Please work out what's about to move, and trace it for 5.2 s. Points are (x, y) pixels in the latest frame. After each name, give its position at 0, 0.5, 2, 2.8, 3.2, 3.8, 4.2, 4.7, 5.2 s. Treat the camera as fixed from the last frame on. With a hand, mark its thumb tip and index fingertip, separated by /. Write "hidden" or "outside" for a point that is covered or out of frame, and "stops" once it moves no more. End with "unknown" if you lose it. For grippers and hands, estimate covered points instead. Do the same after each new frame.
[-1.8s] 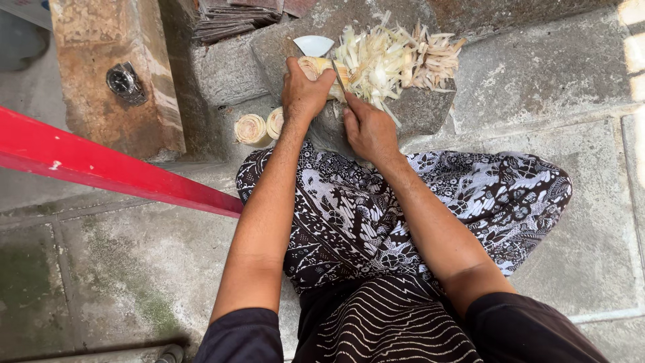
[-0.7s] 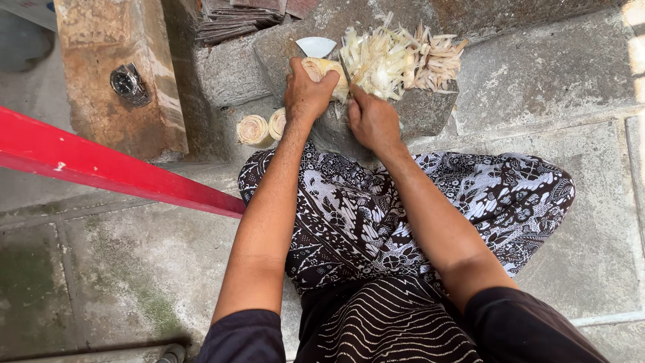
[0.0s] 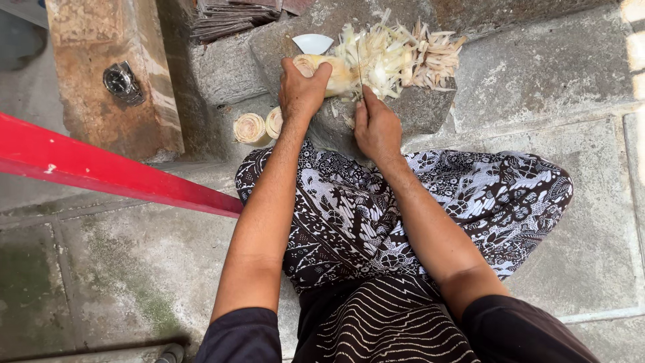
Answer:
small kitchen knife: (361, 79) (337, 90) (343, 83) (330, 83) (332, 70) (338, 73) (345, 71) (330, 77) (331, 71)
left hand: (328, 67)/(287, 59) (322, 61)/(288, 64) (326, 64)/(288, 63) (317, 57)/(282, 62) (317, 55)/(281, 62) (320, 56)/(286, 61) (321, 59)/(286, 62) (309, 55)/(292, 73) (309, 55)/(290, 73)
right hand: (360, 102)/(365, 84) (342, 124)/(344, 104) (347, 110)/(348, 90) (336, 120)/(339, 100) (332, 107)/(339, 84) (337, 104)/(344, 82) (343, 101)/(350, 83) (333, 108)/(336, 86) (335, 105)/(339, 82)

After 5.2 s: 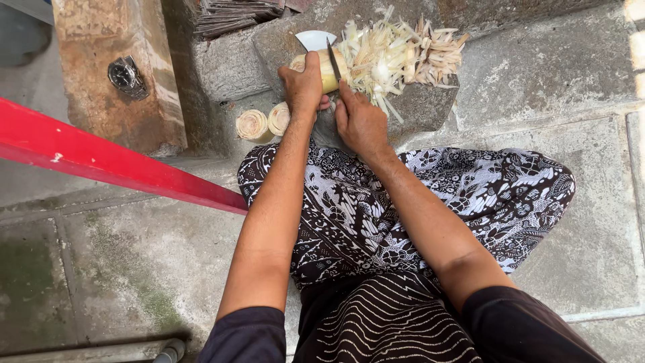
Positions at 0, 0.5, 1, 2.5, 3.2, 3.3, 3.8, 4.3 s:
small kitchen knife: (336, 69) (334, 77) (337, 71) (345, 66) (357, 71) (358, 70) (345, 79) (346, 78)
left hand: (314, 53)/(294, 71) (313, 54)/(293, 72) (316, 54)/(294, 72) (319, 55)/(294, 69) (319, 54)/(292, 62) (321, 52)/(298, 62) (324, 51)/(304, 63) (342, 60)/(312, 50)
right hand: (339, 103)/(342, 80) (338, 113)/(342, 91) (343, 107)/(345, 86) (346, 98)/(351, 77) (357, 94)/(360, 76) (357, 94)/(362, 77) (347, 107)/(351, 86) (350, 107)/(351, 89)

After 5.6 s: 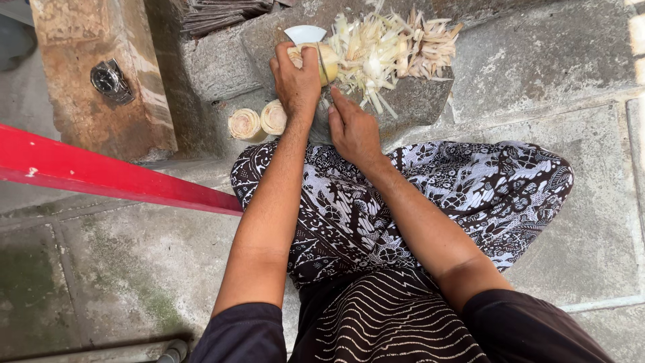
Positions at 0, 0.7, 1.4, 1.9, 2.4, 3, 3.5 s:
small kitchen knife: (324, 72) (330, 70) (333, 69) (338, 64) (323, 75) (343, 79) (336, 70)
left hand: (307, 48)/(290, 43) (308, 52)/(292, 46) (309, 57)/(291, 49) (307, 54)/(291, 48) (303, 48)/(290, 44) (313, 58)/(301, 46) (326, 68)/(309, 40)
right hand: (332, 109)/(335, 87) (335, 102)/(338, 83) (335, 101)/(339, 81) (339, 91)/(344, 71) (332, 111)/(332, 88) (346, 101)/(349, 85) (340, 96)/(343, 77)

